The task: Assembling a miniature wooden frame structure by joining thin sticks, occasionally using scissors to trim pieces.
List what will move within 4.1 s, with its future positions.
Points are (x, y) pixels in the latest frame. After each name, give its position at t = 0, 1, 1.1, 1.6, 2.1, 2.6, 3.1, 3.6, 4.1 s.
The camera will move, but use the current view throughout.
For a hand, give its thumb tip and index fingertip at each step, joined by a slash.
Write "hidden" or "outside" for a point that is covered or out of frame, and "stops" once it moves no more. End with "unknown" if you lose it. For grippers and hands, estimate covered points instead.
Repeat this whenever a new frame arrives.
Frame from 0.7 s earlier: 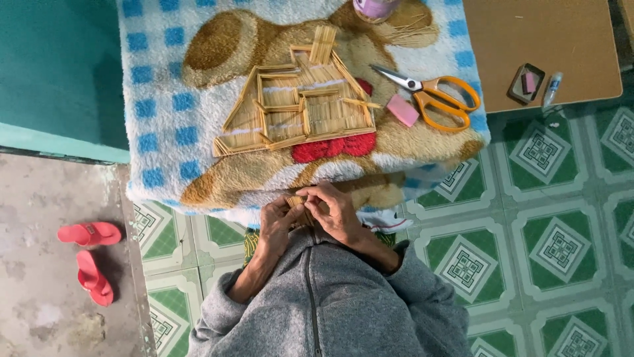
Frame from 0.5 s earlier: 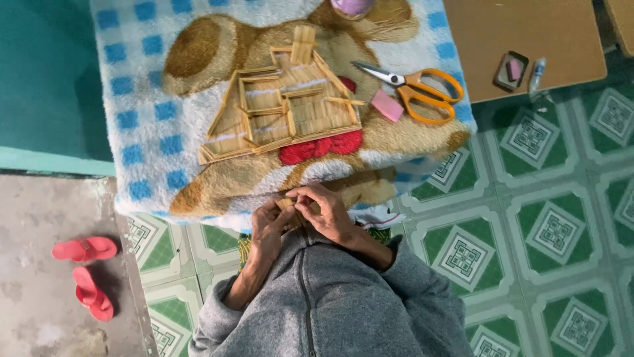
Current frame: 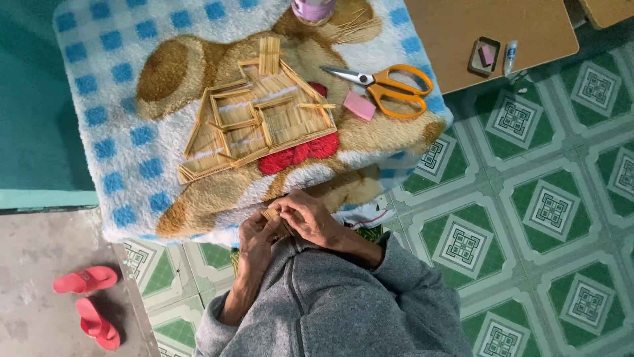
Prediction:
left hand: (280, 215)/(278, 213) (274, 211)/(271, 207) (274, 211)/(272, 207) (275, 219)/(274, 217) (278, 227)/(281, 228) (277, 225)/(280, 222) (273, 223)/(272, 219) (273, 219)/(271, 210) (275, 217)/(273, 213)
right hand: (280, 209)/(273, 203) (275, 208)/(274, 202) (275, 209)/(276, 205) (278, 215)/(276, 215) (289, 217)/(285, 218) (296, 220)/(298, 221) (287, 224)/(289, 214) (288, 225)/(289, 216) (291, 220)/(296, 218)

